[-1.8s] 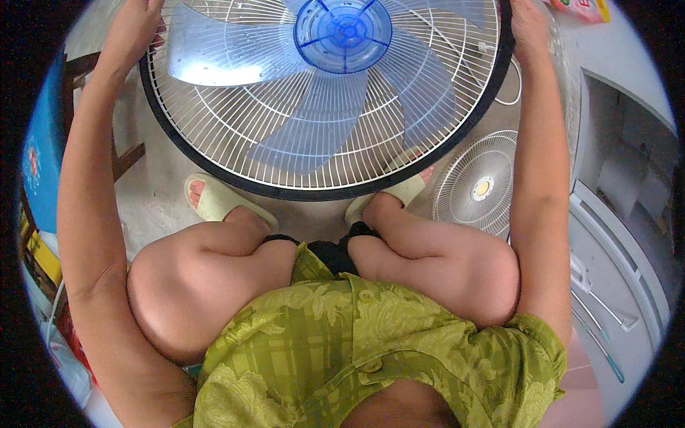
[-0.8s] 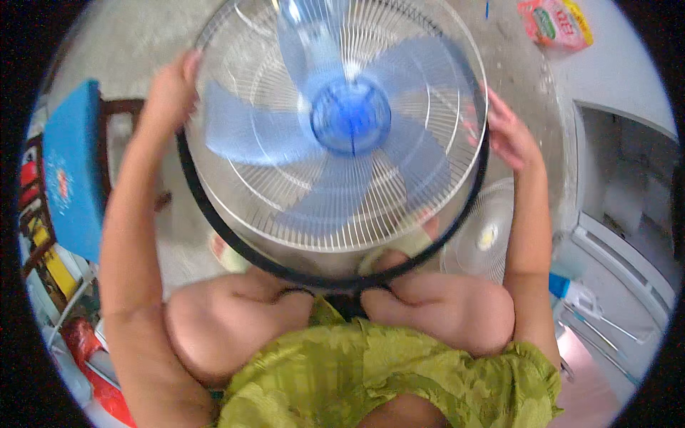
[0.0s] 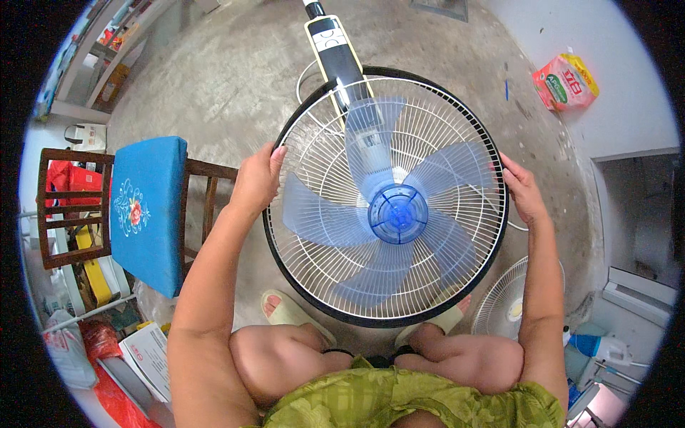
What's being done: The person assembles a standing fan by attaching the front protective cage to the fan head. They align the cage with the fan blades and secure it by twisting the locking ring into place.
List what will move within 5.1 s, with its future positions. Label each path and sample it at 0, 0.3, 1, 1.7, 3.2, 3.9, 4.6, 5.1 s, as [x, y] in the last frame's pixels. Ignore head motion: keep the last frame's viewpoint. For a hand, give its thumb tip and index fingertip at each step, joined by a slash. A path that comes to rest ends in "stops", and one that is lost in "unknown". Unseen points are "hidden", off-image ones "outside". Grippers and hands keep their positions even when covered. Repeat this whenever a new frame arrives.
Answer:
standing fan with blue blades: [398, 213] [400, 212] [401, 212] [396, 202] stops
black plastic locking ring: [383, 322] [382, 323] [382, 320] [370, 319] [364, 330] [366, 318] [368, 312] [370, 311]
left hand: [285, 148]/[278, 161] [285, 144]/[281, 151] [291, 142]/[284, 143] [284, 133]/[278, 128] [273, 132]/[269, 128] stops
right hand: [503, 171]/[496, 155] [503, 170]/[495, 154] [504, 177]/[499, 157] [514, 185]/[503, 175] [499, 280]/[465, 272] [429, 313]/[418, 304] [443, 301]/[437, 282] [441, 302]/[439, 280]

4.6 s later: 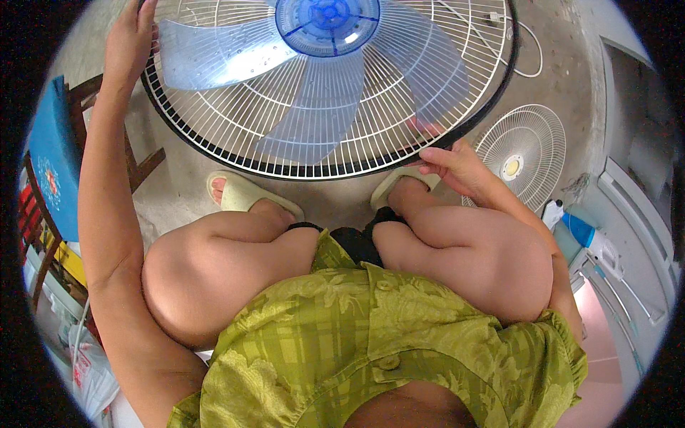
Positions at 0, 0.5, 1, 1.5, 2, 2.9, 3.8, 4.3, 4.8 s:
standing fan with blue blades: [327, 16] [328, 17] [328, 17] [329, 18] [329, 18] [333, 17] [315, 20] [330, 5] [310, 11]
black plastic locking ring: [319, 174] [321, 173] [321, 176] [320, 178] [319, 178] [319, 178] [343, 183] [331, 179] [299, 184]
left hand: outside [154, 0]/outside outside [151, 1]/outside outside [142, 33]/[155, 34] [365, 164]/[370, 156] [379, 156]/[386, 150] [369, 159]/[376, 151]
right hand: [423, 151]/[413, 126] [421, 153]/[415, 123] [427, 154]/[414, 126] [428, 153]/[413, 126] [429, 147]/[413, 126] [424, 141]/[411, 130] [419, 142]/[407, 134] [423, 134]/[410, 125] [480, 139]/[470, 127]

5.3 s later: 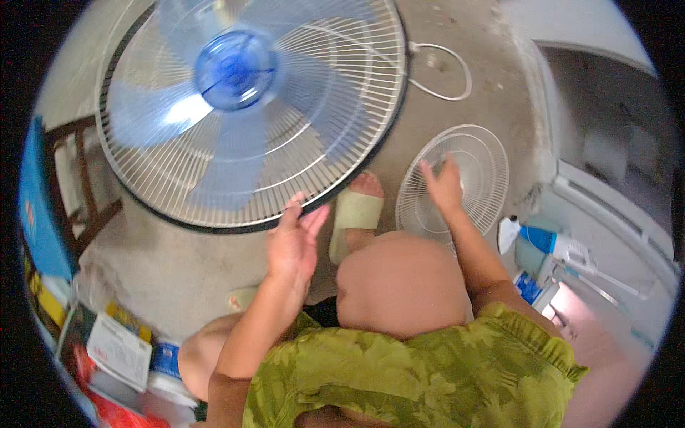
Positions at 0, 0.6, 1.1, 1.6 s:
standing fan with blue blades: [236, 70] [263, 59] [276, 51] [260, 59]
black plastic locking ring: [238, 229] [282, 215] [297, 199] [291, 205]
white front fan cage with yellow badge: [454, 186] [505, 193] [597, 121] outside
left hand: [296, 202]/[301, 195] [307, 194]/[306, 187] [314, 184]/[317, 180] [311, 186]/[312, 180]
right hand: [425, 167]/[448, 158] [517, 172]/[515, 167] [662, 235]/[658, 237] [563, 16]/[554, 14]

